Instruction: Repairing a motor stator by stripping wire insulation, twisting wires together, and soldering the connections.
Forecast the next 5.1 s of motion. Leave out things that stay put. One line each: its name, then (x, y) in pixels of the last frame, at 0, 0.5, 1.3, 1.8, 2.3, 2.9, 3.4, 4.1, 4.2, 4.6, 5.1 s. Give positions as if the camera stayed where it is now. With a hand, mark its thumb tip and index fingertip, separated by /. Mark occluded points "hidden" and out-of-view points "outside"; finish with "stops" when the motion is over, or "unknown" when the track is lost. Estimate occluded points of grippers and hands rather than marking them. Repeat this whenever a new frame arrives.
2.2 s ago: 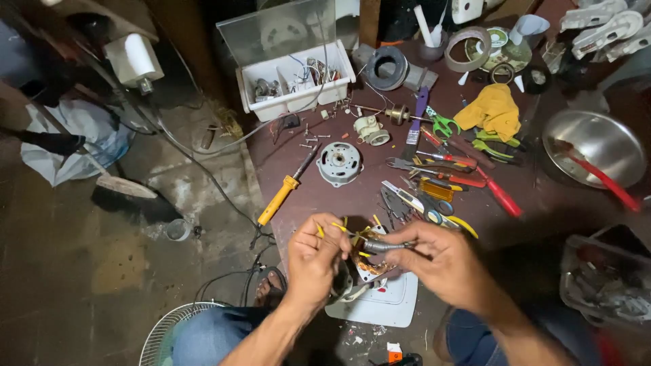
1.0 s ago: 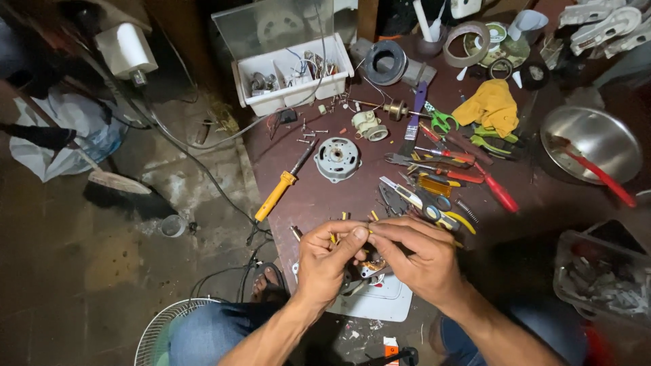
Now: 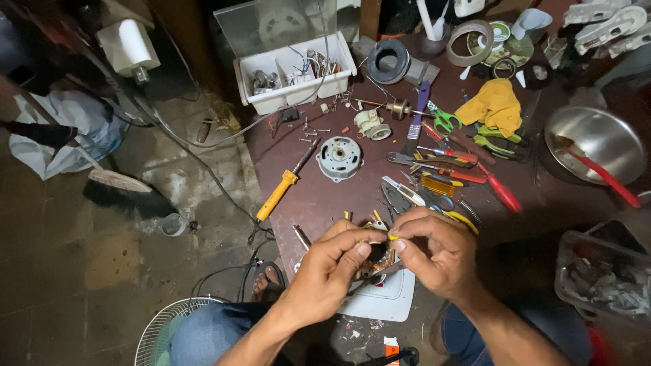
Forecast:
short forked yellow-sleeved wire: (392, 238) (375, 242) (375, 243) (375, 247) (377, 245) (383, 245) (371, 232) (356, 241) (356, 241) (362, 229) (369, 230)
left hand: (367, 246)/(385, 237) (369, 249)/(372, 251) (372, 248)/(372, 250) (372, 252)/(375, 242) (368, 246)/(372, 232) (373, 249)/(376, 232) (368, 237)/(366, 220) (368, 246)/(357, 225) (367, 246)/(357, 223) (366, 247)/(351, 221) (370, 241)/(368, 230)
right hand: (396, 240)/(396, 240) (391, 243)/(392, 239) (389, 241)/(391, 245) (386, 244)/(388, 247) (396, 247)/(392, 246) (383, 248)/(379, 249) (393, 235)/(389, 236) (379, 248)/(375, 248) (380, 248)/(373, 246) (379, 247)/(374, 234) (384, 241)/(377, 233)

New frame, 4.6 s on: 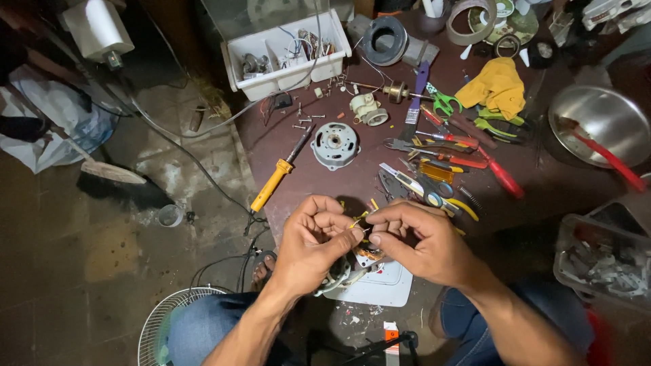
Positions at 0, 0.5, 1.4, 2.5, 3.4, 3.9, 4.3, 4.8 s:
short forked yellow-sleeved wire: (357, 221) (365, 221) (350, 241) (310, 186) (317, 187) stops
left hand: (362, 238)/(346, 211) (366, 233)/(364, 220) (368, 238)/(370, 241) (308, 189)/(310, 185) (318, 188)/(320, 182) (277, 173)/(273, 164) (237, 167)/(231, 158) (205, 171)/(196, 165)
right hand: (376, 238)/(370, 225) (380, 232)/(373, 224) (377, 235)/(378, 241) (411, 193)/(411, 192) (411, 206)/(418, 200) (430, 191)/(428, 202) (401, 169)/(404, 169) (358, 146)/(359, 151)

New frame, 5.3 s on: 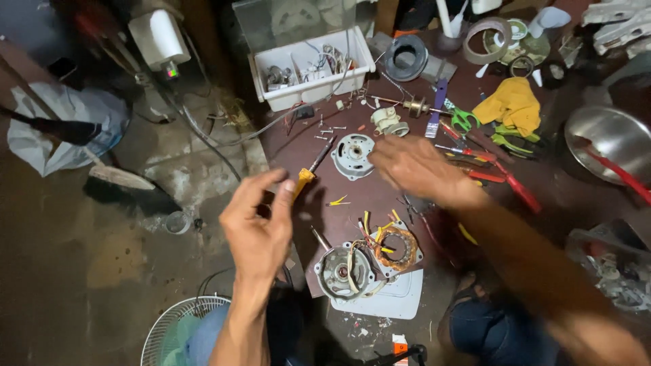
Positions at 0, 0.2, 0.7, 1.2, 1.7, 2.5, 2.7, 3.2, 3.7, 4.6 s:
solder spool with green label: (515, 30) (515, 30) (515, 30) (515, 30) (515, 30) outside outside (370, 157) (375, 181) (384, 186)
short thin silver wire: hidden (351, 204) (387, 223) (373, 210) (320, 186) (329, 169) (332, 164) (297, 177) (267, 193) hidden
left hand: (287, 181)/(285, 168) (345, 208)/(347, 200) (374, 225)/(362, 230) (362, 215)/(361, 219) (320, 171)/(312, 184) (305, 180)/(304, 179) (320, 172)/(324, 172) (286, 191)/(289, 191) (258, 210)/(262, 207) (207, 205)/(210, 201)
right hand: (380, 162)/(381, 167) (379, 202)/(383, 209) (403, 221)/(406, 220) (441, 188)/(436, 188) (532, 47)/(531, 15) outside (545, 18)/outside (368, 181)/(362, 142) (379, 204)/(366, 170) (312, 196)/(316, 191)

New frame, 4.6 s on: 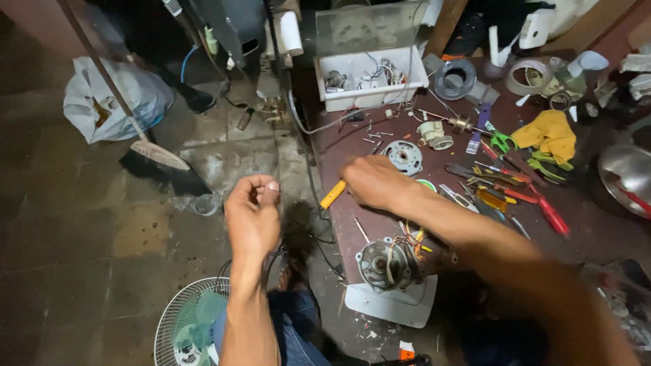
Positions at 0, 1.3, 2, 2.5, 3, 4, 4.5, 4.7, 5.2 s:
yellow soldering iron: (344, 183) (283, 182) (455, 273) (489, 261) (533, 260) (518, 255) (538, 253) (531, 241) (452, 259)
short thin silver wire: hidden hidden hidden hidden (387, 201) (425, 258) (430, 255) hidden hidden
left hand: (271, 187)/(274, 183) (283, 222)/(281, 218) (447, 341)/(448, 340) (511, 349)/(507, 348) (377, 205)/(377, 200) (421, 261)/(420, 265) (423, 260)/(424, 261) (462, 283)/(466, 280) (463, 289)/(464, 283)
right hand: (354, 194)/(358, 190) (504, 216)/(502, 201) (463, 294)/(458, 287) (488, 271)/(485, 283) (567, 267)/(551, 260) (542, 243)/(532, 251) (567, 253)/(554, 257) (571, 264)/(541, 253) (465, 289)/(496, 264)

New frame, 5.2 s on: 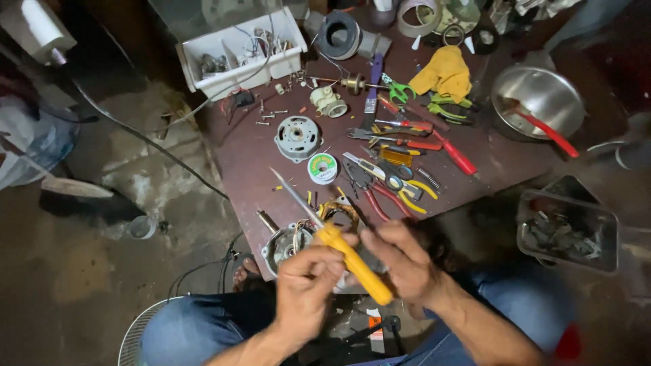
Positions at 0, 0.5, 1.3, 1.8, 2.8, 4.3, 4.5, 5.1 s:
yellow soldering iron: (331, 236) (305, 222) (437, 194) (425, 201) (422, 219) (409, 218) stops
short thin silver wire: hidden hidden (311, 224) (314, 218) (325, 239) hidden hidden hidden
left hand: (342, 265)/(342, 259) (324, 243)/(324, 242) (306, 238)/(306, 229) (306, 230)/(308, 228) (319, 248)/(318, 248) (309, 252)/(313, 251) (309, 252)/(312, 252) (305, 256)/(312, 254)
right hand: (357, 261)/(370, 230) (342, 300)/(339, 266) (465, 196)/(453, 192) (452, 191)/(441, 203) (435, 209)/(435, 202) (422, 202)/(425, 203) (425, 204)/(427, 210) (421, 204)/(426, 210)

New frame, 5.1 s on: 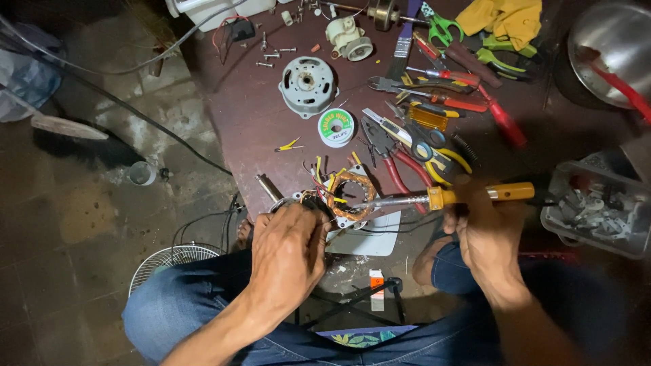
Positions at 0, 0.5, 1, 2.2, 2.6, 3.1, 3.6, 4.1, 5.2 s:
left hand: (311, 235)/(319, 232) (311, 234)/(316, 230) (305, 247)/(317, 225) (308, 247)/(317, 225) stops
right hand: (457, 184)/(461, 192) (455, 180)/(469, 172) (453, 179)/(466, 159) (458, 179)/(479, 165) (453, 177)/(464, 174) (451, 174)/(463, 176) (454, 174)/(464, 173) (456, 175)/(472, 174) (451, 168)/(461, 174)

